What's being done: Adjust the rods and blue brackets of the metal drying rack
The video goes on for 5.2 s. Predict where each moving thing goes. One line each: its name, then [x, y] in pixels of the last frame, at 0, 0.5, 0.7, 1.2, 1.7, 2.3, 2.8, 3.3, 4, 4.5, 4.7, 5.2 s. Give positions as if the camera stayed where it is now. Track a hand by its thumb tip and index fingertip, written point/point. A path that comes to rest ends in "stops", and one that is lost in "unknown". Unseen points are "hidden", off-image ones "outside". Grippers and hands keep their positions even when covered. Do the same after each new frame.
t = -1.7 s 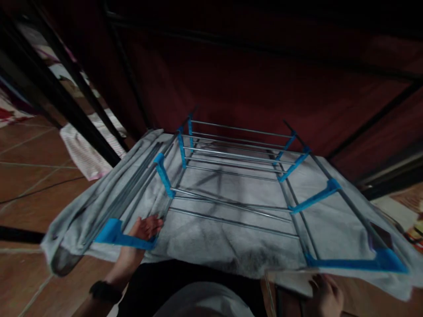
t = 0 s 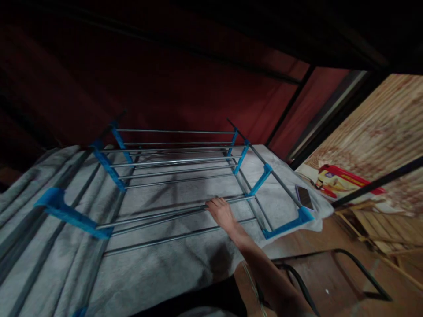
metal drying rack with blue brackets: [182, 183] [180, 181] [178, 179] [186, 170] [188, 170] [188, 170] [188, 170] [190, 169] [188, 172] [182, 180] stops
metal rod: [195, 232] [195, 232] [195, 232] [195, 232] [195, 232] [195, 232] [195, 232] [195, 232] [195, 232] [195, 232] [183, 237] [195, 243]
metal rod: [188, 210] [188, 208] [187, 207] [195, 207] [196, 206] [195, 207] [196, 207] [198, 205] [196, 207] [181, 207] stops
right hand: [206, 209]/[205, 206] [205, 205]/[204, 204] [206, 206]/[202, 203] [209, 218]/[203, 209] [253, 202]/[256, 191] [249, 201]/[252, 190] [249, 200]/[252, 189] [249, 201]/[252, 188] [247, 202]/[251, 190] [254, 213]/[251, 202] [243, 228]/[236, 217] [240, 228]/[233, 216]

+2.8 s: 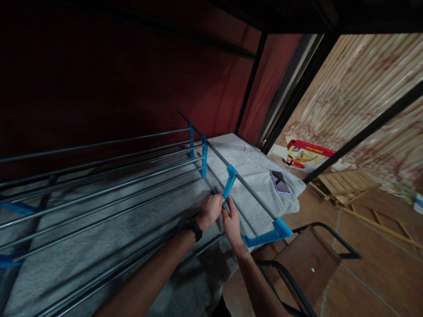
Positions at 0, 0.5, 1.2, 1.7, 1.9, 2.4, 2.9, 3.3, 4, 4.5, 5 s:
metal drying rack with blue brackets: [137, 194] [139, 192] [138, 197] [127, 214] [127, 214] [127, 214] [123, 211] [124, 209] [129, 208] [127, 208] [124, 207]
metal rod: [180, 264] [180, 264] [180, 264] [180, 264] [152, 281] [167, 288] [148, 257] [144, 250] [142, 248] [139, 242] hidden
metal rod: [153, 247] [157, 243] [155, 245] [126, 261] [126, 261] [126, 261] [126, 261] hidden hidden hidden hidden
left hand: [223, 200]/[222, 202] [223, 200]/[221, 202] [223, 200]/[221, 200] [201, 244]/[206, 237] [178, 275]/[189, 260] [174, 293]/[187, 275] [156, 259]/[167, 236] [159, 245]/[172, 226] [156, 242]/[173, 222] [149, 242]/[168, 221] unknown
right hand: [224, 209]/[226, 195] [224, 211]/[225, 194] [222, 214]/[225, 196] [232, 224]/[227, 211] [222, 246]/[212, 236] [217, 254]/[206, 242] [221, 219]/[230, 197] [226, 202]/[231, 184] [224, 203]/[229, 184] [224, 202]/[229, 185] [225, 218]/[231, 200]

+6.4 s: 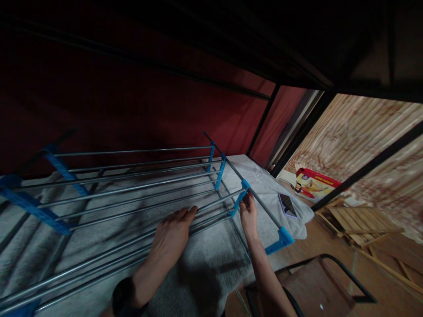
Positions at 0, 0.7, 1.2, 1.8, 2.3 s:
metal drying rack with blue brackets: [157, 204] [153, 212] [150, 214] stops
metal rod: [165, 228] [171, 223] [173, 223] [174, 225] [176, 225]
left hand: [183, 223]/[195, 210] [191, 221]/[197, 215] [191, 225]/[196, 217] [190, 226]/[197, 216] [193, 224]/[195, 218]
right hand: [241, 203]/[244, 189] [242, 206]/[240, 201] [238, 218]/[251, 200] [228, 228]/[227, 214] [239, 217]/[244, 205]

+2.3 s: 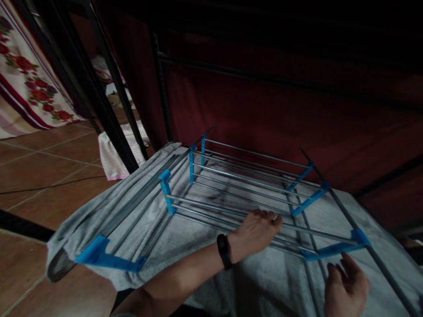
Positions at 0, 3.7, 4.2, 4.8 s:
metal rod: [248, 218] [232, 225] stops
left hand: [275, 229]/[278, 226] [272, 209]/[279, 212] [267, 208]/[271, 208] [241, 206]/[243, 201]

